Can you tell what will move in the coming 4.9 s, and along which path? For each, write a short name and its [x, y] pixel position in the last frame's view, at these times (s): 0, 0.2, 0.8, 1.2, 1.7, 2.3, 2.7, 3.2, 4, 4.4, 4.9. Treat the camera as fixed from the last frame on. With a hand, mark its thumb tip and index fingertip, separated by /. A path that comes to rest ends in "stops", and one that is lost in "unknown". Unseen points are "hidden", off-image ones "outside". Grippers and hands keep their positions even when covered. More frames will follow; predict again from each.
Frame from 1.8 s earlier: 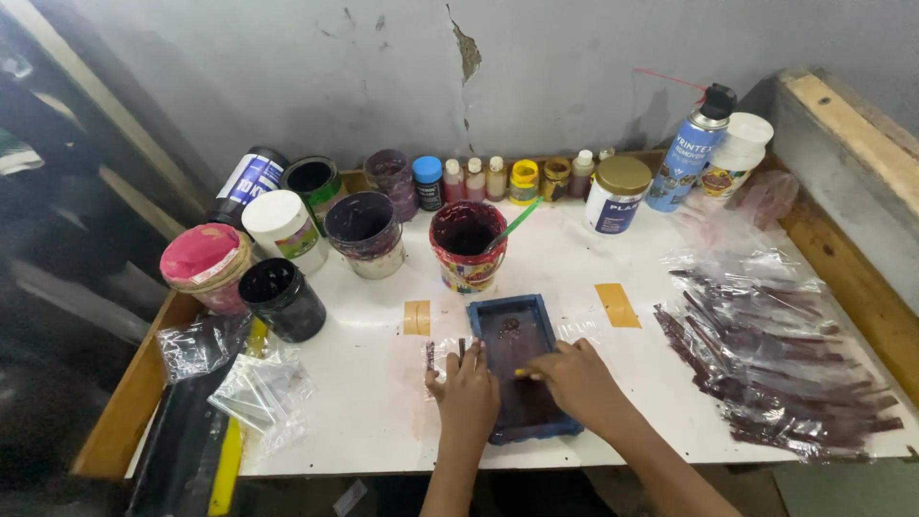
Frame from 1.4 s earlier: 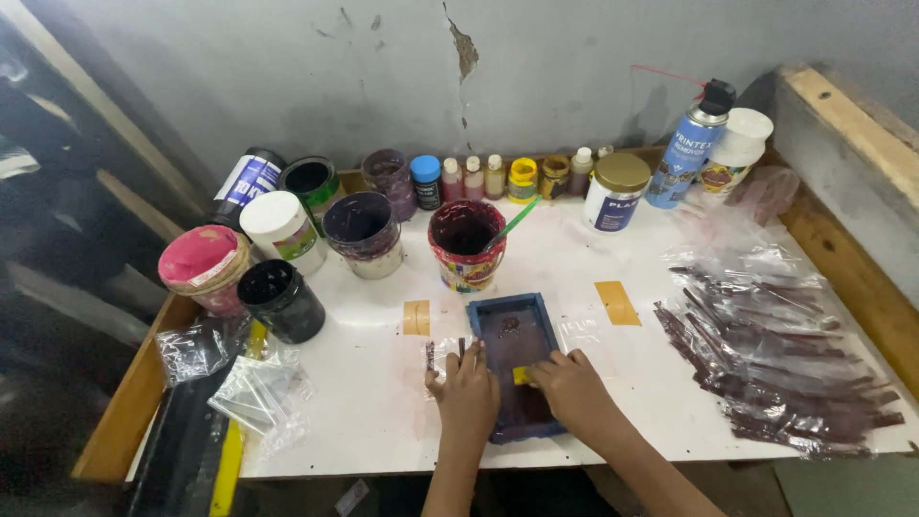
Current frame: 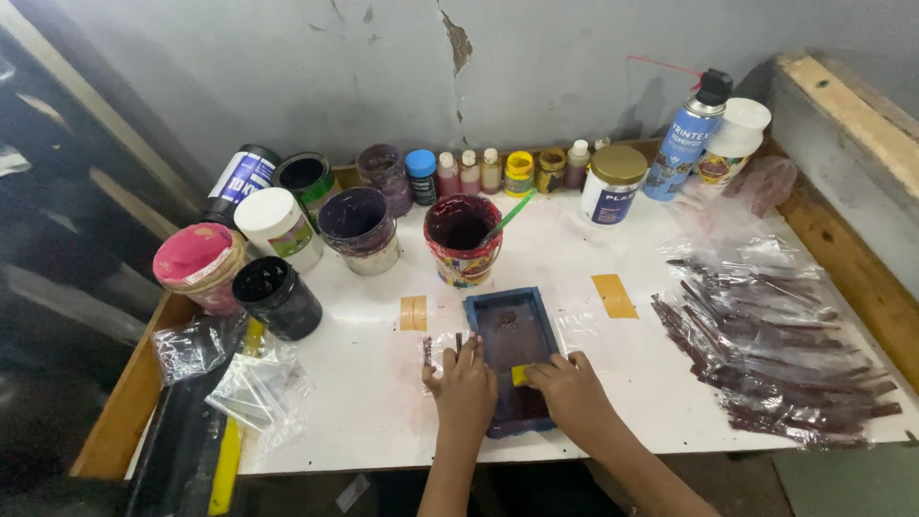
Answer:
yellow squeegee: [523, 375] [528, 390] [525, 388] [520, 340] [526, 385] [524, 366] [524, 354] [533, 396] [525, 344] [517, 369] [515, 373]
right hand: [545, 381]/[525, 373] [552, 390]/[533, 385] [548, 396]/[530, 385] [531, 341]/[517, 334] [550, 388]/[533, 384] [538, 377]/[523, 368] [538, 357]/[523, 349] [562, 410]/[536, 396] [538, 357]/[527, 339] [537, 377]/[522, 366] [532, 369]/[519, 355]

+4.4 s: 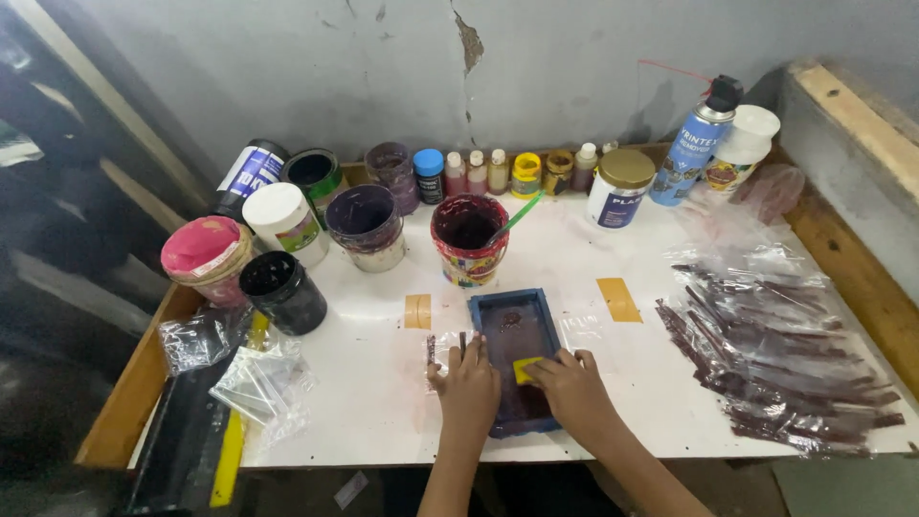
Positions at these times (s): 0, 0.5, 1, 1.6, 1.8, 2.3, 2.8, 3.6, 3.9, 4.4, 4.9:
blue screen printing frame: [520, 362] [520, 362] [520, 362] [521, 361] [519, 361] [522, 360] [561, 346] [567, 358] [518, 354] [510, 361] [510, 362]
yellow squeegee: [528, 369] [528, 372] [542, 413] [556, 432] stops
left hand: [489, 368]/[483, 343] [489, 369]/[483, 343] [490, 366]/[484, 339] [462, 387]/[449, 361] [462, 387]/[451, 365] [460, 386]/[451, 364] [459, 387]/[449, 363] [465, 396]/[455, 364] [492, 375]/[472, 349] [481, 382]/[467, 358] [482, 382]/[467, 358]
right hand: [540, 380]/[525, 368] [535, 371]/[522, 357] [548, 425]/[540, 399] [552, 367]/[568, 332] [549, 367]/[564, 340] [551, 365]/[565, 338] [596, 357]/[607, 329] [605, 366]/[612, 341] [550, 361]/[561, 334] [535, 367]/[548, 341] [536, 368]/[548, 342]

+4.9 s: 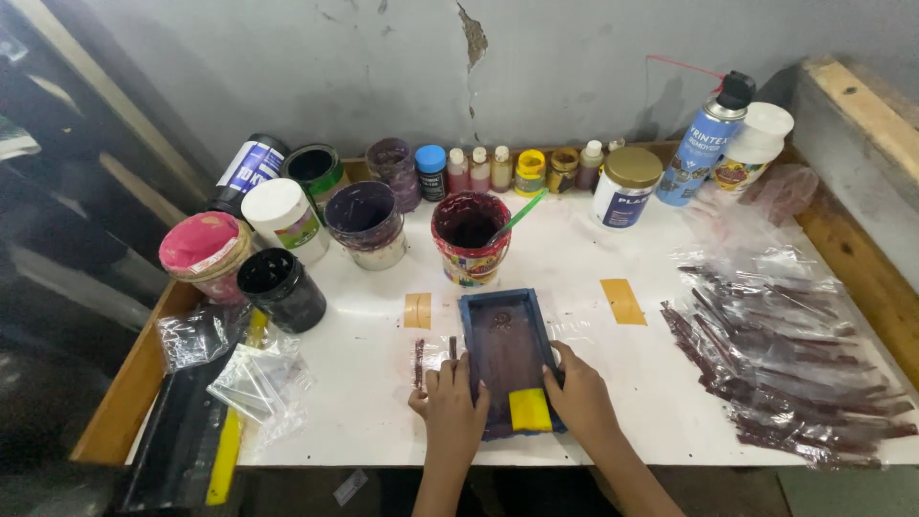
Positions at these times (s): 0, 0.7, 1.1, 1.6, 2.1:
yellow squeegee: [530, 409] [530, 409] [522, 368] [511, 327] [513, 366]
right hand: [536, 371]/[549, 344] [513, 421]/[518, 383] [523, 375]/[521, 367] [517, 331]/[512, 327] [522, 365]/[514, 369]

